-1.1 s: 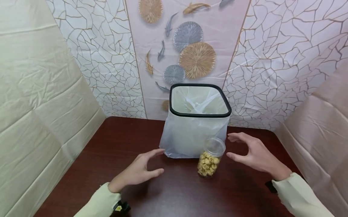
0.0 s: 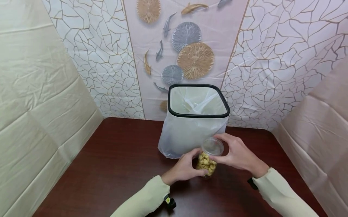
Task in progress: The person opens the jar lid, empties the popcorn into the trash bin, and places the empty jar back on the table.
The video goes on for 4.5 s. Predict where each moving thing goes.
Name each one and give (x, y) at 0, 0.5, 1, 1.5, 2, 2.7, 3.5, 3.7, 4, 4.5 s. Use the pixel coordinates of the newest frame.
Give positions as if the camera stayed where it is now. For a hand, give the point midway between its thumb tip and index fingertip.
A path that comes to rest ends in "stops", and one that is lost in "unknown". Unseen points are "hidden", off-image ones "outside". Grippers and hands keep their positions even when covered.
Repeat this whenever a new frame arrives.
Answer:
clear plastic jar: (208, 159) (204, 163) (197, 160) (184, 156) (173, 154) (171, 154) (175, 155) (176, 155) (177, 159) (177, 155)
clear round jar lid: (213, 146) (208, 149) (205, 151) (199, 153) (194, 151) (194, 152) (197, 153) (198, 154) (197, 157) (199, 151)
yellow popcorn: (206, 164) (201, 166) (193, 163) (178, 159) (173, 156) (172, 158) (175, 158) (176, 159) (176, 163) (175, 159)
left hand: (210, 159) (212, 159) (205, 159) (189, 156) (182, 152) (182, 154) (185, 154) (186, 155) (187, 161) (185, 157)
right hand: (213, 147) (209, 151) (206, 151) (200, 152) (192, 150) (192, 152) (194, 154) (195, 155) (195, 157) (196, 150)

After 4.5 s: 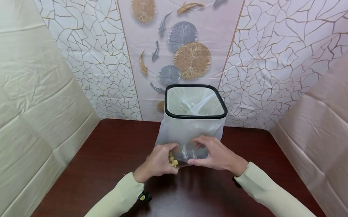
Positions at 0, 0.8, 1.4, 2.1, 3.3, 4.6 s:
clear plastic jar: (174, 157) (173, 157) (173, 156) (172, 156) (173, 158) (151, 154)
clear round jar lid: (196, 153) (195, 154) (195, 153) (195, 152) (197, 154) (226, 150)
yellow popcorn: (172, 160) (172, 161) (173, 161) (172, 160) (173, 161) (150, 157)
left hand: (183, 158) (182, 158) (183, 158) (181, 157) (183, 159) (161, 154)
right hand: (193, 151) (191, 154) (193, 151) (192, 152) (193, 154) (225, 148)

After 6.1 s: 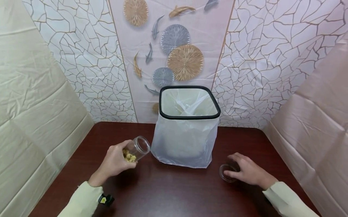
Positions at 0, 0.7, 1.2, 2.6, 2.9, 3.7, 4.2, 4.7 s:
clear plastic jar: (131, 153) (127, 123) (136, 105) (147, 88) (150, 87) (156, 82) (150, 85) (141, 94)
yellow popcorn: (129, 157) (125, 127) (135, 109) (164, 99) (166, 101) hidden hidden hidden
left hand: (139, 152) (135, 124) (143, 107) (160, 89) (165, 85) (177, 85) (165, 85) (152, 97)
right hand: (228, 163) (225, 108) (214, 104) unknown

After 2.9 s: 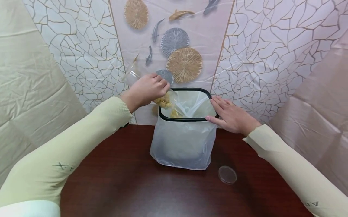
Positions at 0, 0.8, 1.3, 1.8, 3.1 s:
clear plastic jar: (150, 89) (156, 84) (150, 87) (141, 96) (135, 139)
left hand: (164, 87) (177, 87) (165, 87) (151, 99) (143, 132)

